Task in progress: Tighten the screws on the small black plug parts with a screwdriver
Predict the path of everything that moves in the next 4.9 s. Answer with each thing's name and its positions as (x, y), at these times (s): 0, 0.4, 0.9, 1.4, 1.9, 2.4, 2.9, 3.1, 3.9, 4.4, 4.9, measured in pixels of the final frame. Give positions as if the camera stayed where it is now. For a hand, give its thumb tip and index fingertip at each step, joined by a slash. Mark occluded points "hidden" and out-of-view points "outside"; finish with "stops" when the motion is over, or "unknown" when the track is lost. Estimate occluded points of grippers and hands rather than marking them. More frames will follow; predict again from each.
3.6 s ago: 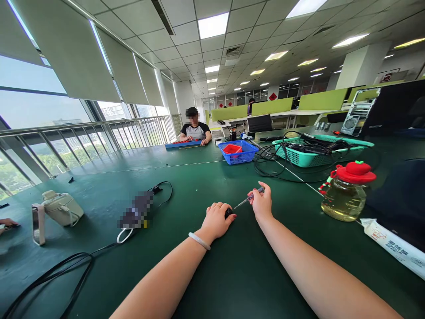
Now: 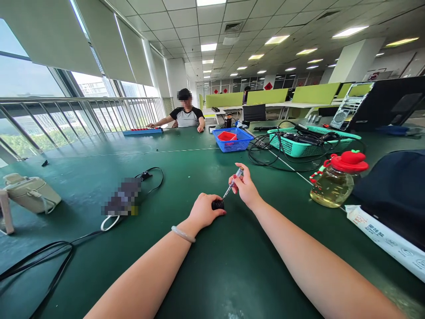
silver screwdriver: (232, 183) (233, 183) (233, 186) (233, 188) (232, 186) (233, 189) (231, 190) (232, 190) (233, 189) (230, 194) (232, 193)
right hand: (232, 174)/(234, 165) (232, 174)/(236, 165) (232, 176)/(237, 171) (232, 178)/(236, 174) (229, 180)/(237, 171) (231, 180)/(237, 173) (231, 181)/(238, 174) (231, 181)/(237, 175) (232, 182)/(237, 176) (229, 185)/(231, 178) (230, 185)/(232, 176)

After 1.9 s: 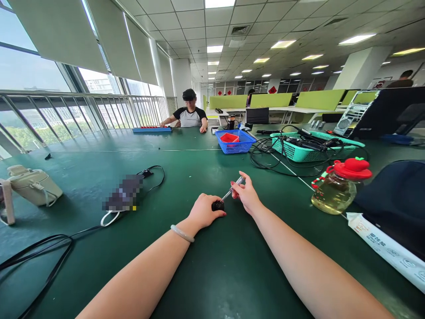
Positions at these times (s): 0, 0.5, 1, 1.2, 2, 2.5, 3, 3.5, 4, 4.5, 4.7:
silver screwdriver: (232, 188) (234, 190) (232, 191) (233, 192) (234, 191) (231, 196) (233, 195) (237, 193) (241, 192) stops
small black plug body: (218, 206) (218, 206) (218, 206) (219, 206) (219, 206) (219, 208) (218, 208) (217, 207) (229, 222) (143, 240) (113, 240)
left hand: (226, 214)/(224, 203) (226, 214)/(223, 203) (226, 213)/(223, 203) (226, 213)/(224, 202) (226, 214)/(223, 203) (225, 214)/(224, 203) (218, 212)/(224, 202) (225, 209)/(224, 200) (238, 229)/(236, 221) (152, 240)/(154, 233) (121, 240)/(124, 232)
right hand: (231, 181)/(238, 173) (232, 182)/(238, 175) (232, 183)/(239, 176) (232, 183)/(239, 176) (233, 183)/(238, 177) (230, 186)/(232, 179) (231, 186)/(234, 178) (237, 181)/(242, 176) (242, 181)/(248, 177) stops

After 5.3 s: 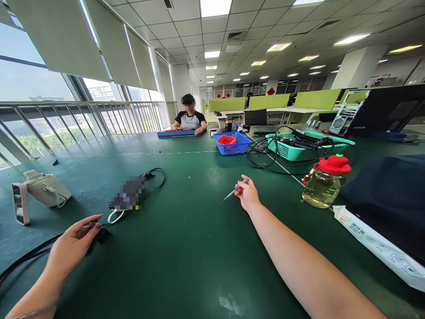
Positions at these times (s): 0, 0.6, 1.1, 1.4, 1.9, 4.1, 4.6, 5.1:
small black plug cover: (90, 227) (88, 230) (87, 228) (80, 234) (87, 236) hidden (86, 255) (85, 235)
left hand: (104, 223)/(101, 216) (96, 227)/(96, 224) (96, 227)/(95, 217) (95, 224)/(91, 227) (102, 226)/(96, 231) unknown

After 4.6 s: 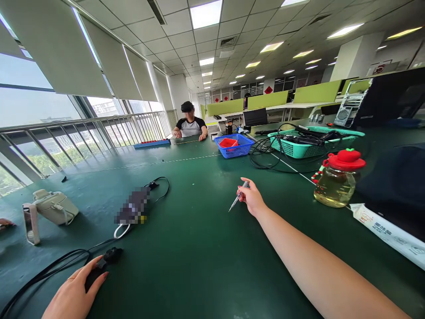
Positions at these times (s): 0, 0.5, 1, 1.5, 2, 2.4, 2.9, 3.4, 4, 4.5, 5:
silver screwdriver: (238, 197) (239, 196) (238, 196) (238, 196) (238, 197) (237, 197) (238, 196) (247, 185) (244, 191) (252, 199) (239, 194)
small black plug body: (113, 255) (113, 255) (115, 252) (117, 249) (119, 250) (118, 250) (138, 240) (233, 205) (227, 204) (223, 204) (222, 204)
small black plug cover: (95, 273) (93, 252) hidden hidden hidden hidden hidden hidden hidden hidden hidden
left hand: (102, 268)/(102, 256) (93, 255)/(97, 232) (116, 254)/(126, 233) (119, 252)/(120, 231) (122, 252)/(126, 233) (123, 252)/(124, 234) (141, 243)/(140, 225) (236, 210)/(240, 200) (229, 208)/(233, 195) (228, 209)/(227, 201) (228, 210)/(226, 200)
right hand: (238, 187)/(241, 179) (237, 186)/(241, 179) (237, 186)/(240, 179) (237, 186)/(239, 179) (237, 186)/(239, 179) (237, 186)/(239, 179) (236, 187)/(239, 179) (247, 176)/(252, 180) (241, 181)/(245, 185) (250, 177)/(253, 186) (242, 177)/(241, 190)

